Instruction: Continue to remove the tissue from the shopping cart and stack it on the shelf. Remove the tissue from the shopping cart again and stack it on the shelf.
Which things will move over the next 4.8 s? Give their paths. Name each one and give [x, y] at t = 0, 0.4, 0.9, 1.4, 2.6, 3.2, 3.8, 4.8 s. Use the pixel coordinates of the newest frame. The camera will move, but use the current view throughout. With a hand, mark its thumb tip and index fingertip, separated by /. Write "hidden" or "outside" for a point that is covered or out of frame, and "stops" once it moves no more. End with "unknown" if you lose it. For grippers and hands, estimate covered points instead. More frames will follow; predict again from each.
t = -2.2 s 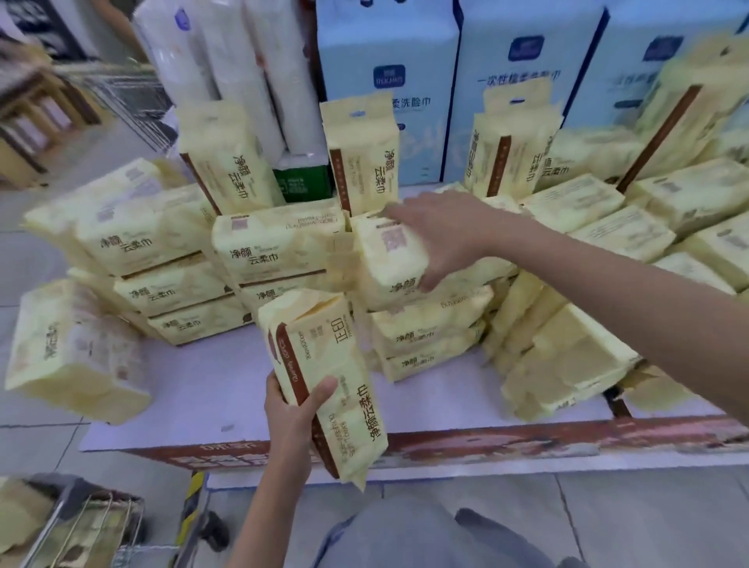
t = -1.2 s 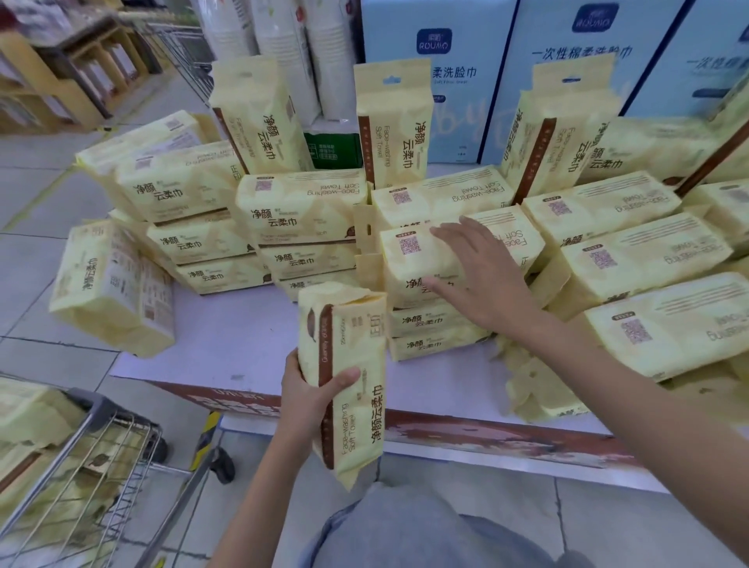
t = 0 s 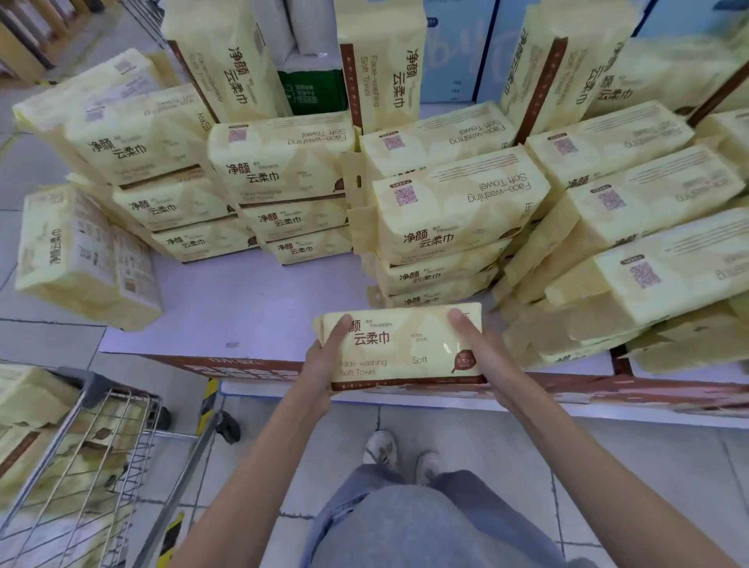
yellow tissue pack: [401, 345] [428, 328] [449, 323] stops
yellow tissue pack: hidden hidden hidden hidden [31, 530] [31, 530] [31, 530] [14, 525]
left hand: [352, 318]/[358, 333] [399, 357]/[381, 321] [424, 327]/[408, 322] [400, 347]/[368, 333] outside outside outside outside
right hand: [450, 312]/[441, 321] [470, 303]/[477, 314] [485, 308]/[480, 321] [463, 341]/[481, 353] outside outside outside outside

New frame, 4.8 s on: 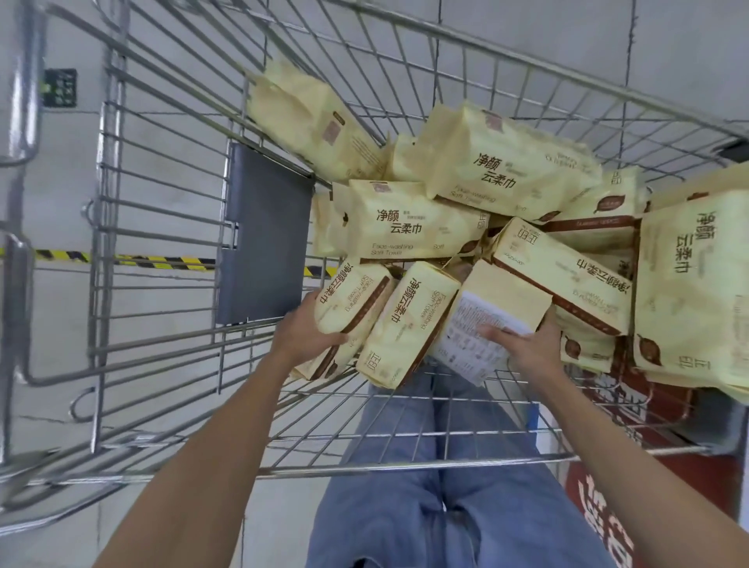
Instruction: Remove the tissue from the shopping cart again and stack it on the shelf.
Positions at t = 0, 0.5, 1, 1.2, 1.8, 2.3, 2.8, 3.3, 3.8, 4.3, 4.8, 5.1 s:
yellow tissue pack: [491, 322] [532, 326] [587, 368] [626, 381] outside outside outside outside outside outside outside outside
yellow tissue pack: [345, 316] [323, 323] [355, 342] [385, 356] [451, 402] outside outside outside outside outside outside outside
left hand: [349, 337]/[323, 296] [329, 346]/[298, 293] [362, 383]/[308, 316] [382, 409]/[340, 331] [406, 464]/[412, 366] outside outside outside outside outside outside outside
right hand: [477, 332]/[516, 298] [535, 341]/[577, 297] [661, 394]/[660, 328] [718, 418]/[705, 358] outside outside outside outside outside outside outside outside

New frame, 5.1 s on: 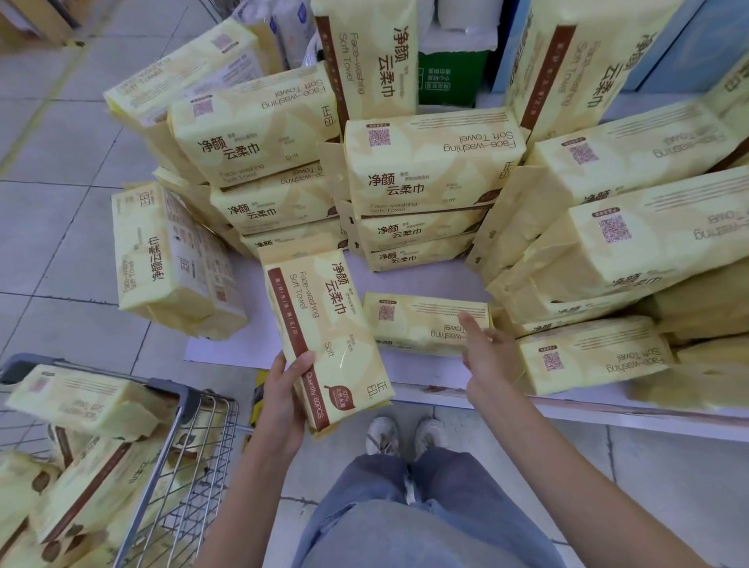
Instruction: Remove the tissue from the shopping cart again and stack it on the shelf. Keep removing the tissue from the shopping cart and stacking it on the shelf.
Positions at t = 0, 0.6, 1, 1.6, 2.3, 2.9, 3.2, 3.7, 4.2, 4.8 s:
yellow tissue pack: [428, 323] [428, 326] [472, 361] [635, 351] [633, 353] [646, 375] stops
yellow tissue pack: [328, 337] [309, 342] [315, 328] [415, 350] [492, 401] [577, 341] [692, 282] [735, 314] [671, 311] [663, 315]
left hand: [311, 351]/[312, 336] [294, 361]/[296, 348] [301, 349]/[305, 333] [409, 380]/[405, 354] [502, 447]/[483, 408] [644, 433]/[546, 349] outside/[650, 285] [732, 395]/[602, 291] [638, 385]/[563, 298] [530, 423]/[493, 386]
right hand: [458, 311]/[472, 328] [407, 348]/[409, 292] [450, 376]/[469, 305] [602, 385]/[582, 301] [612, 380]/[589, 301] [744, 343]/[683, 336] outside/[723, 294] outside outside [630, 425]/[618, 396]

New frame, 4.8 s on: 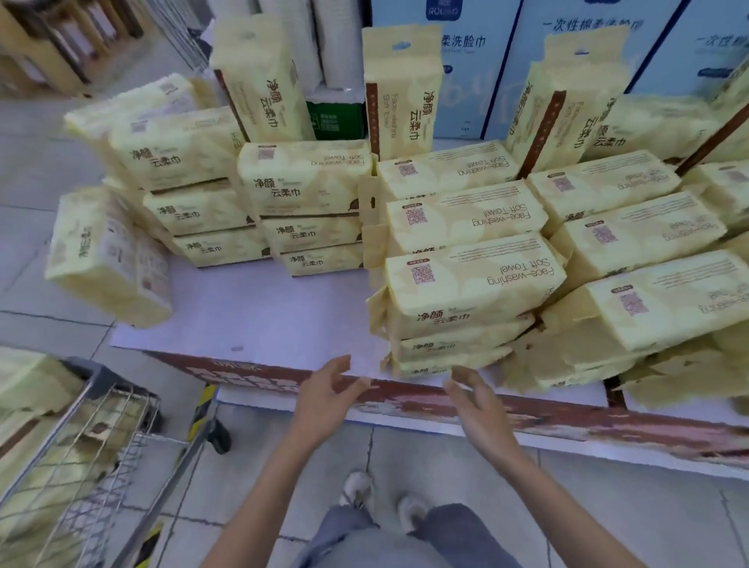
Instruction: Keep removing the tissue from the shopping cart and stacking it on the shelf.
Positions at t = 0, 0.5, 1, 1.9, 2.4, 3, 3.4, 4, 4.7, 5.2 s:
yellow tissue pack: outside outside outside outside outside [2, 459] outside outside outside [109, 515]
left hand: [368, 376]/[351, 353] outside/[295, 565] outside outside outside outside outside outside outside outside
right hand: [445, 377]/[449, 361] [394, 502]/[387, 473] outside outside outside outside outside outside outside [37, 528]/[102, 482]

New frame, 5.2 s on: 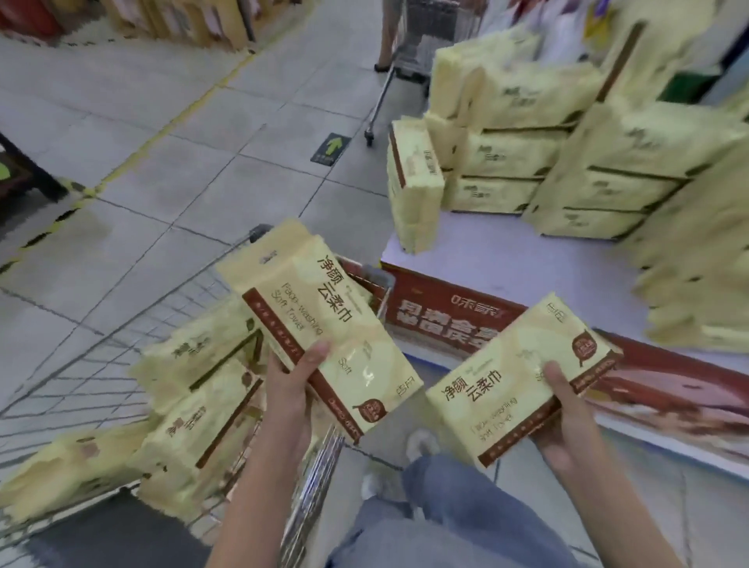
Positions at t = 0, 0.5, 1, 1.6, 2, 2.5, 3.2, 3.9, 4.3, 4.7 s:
yellow tissue pack: [523, 381] [696, 534] [727, 498] [616, 323] [591, 276] [591, 271] [591, 280] [599, 243] [604, 236] [608, 247]
yellow tissue pack: [322, 330] [529, 346] [551, 374] [516, 234] [510, 204] [523, 206] [509, 207] [519, 207] [535, 209] [573, 183]
left hand: [341, 345]/[308, 320] [546, 367]/[505, 323] [569, 389]/[524, 354] [528, 238]/[497, 230] [523, 207]/[495, 206] [541, 205]/[505, 209] [524, 205]/[488, 208] [530, 209]/[499, 207] [546, 207]/[513, 211] [615, 172]/[556, 181]
right hand: [539, 365]/[528, 352] [744, 537]/[698, 504] outside/[727, 475] [649, 309]/[619, 315] [602, 265]/[586, 282] [583, 262]/[630, 251] [582, 287]/[565, 271] [577, 262]/[589, 224] [579, 260]/[596, 218] [627, 201]/[583, 224]

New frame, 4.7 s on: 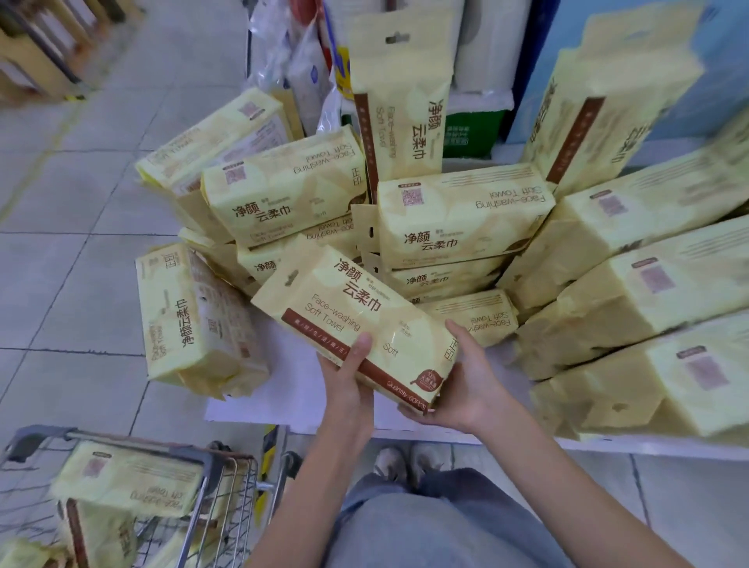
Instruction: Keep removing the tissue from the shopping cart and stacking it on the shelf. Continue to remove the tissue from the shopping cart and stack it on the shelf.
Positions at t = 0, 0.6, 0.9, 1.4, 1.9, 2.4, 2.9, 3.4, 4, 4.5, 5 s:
yellow tissue pack: [360, 324] [436, 303] [456, 297] [461, 303] [462, 306] [462, 306] hidden hidden hidden hidden hidden
left hand: [384, 334]/[349, 310] [380, 295]/[372, 299] [416, 310]/[391, 301] [418, 307]/[381, 300] [382, 419]/[368, 400] outside outside outside outside outside outside
right hand: [440, 321]/[402, 352] [497, 271]/[497, 264] [508, 276]/[503, 280] [492, 299]/[497, 313] [434, 407]/[438, 381] outside/[412, 536] outside outside outside outside outside

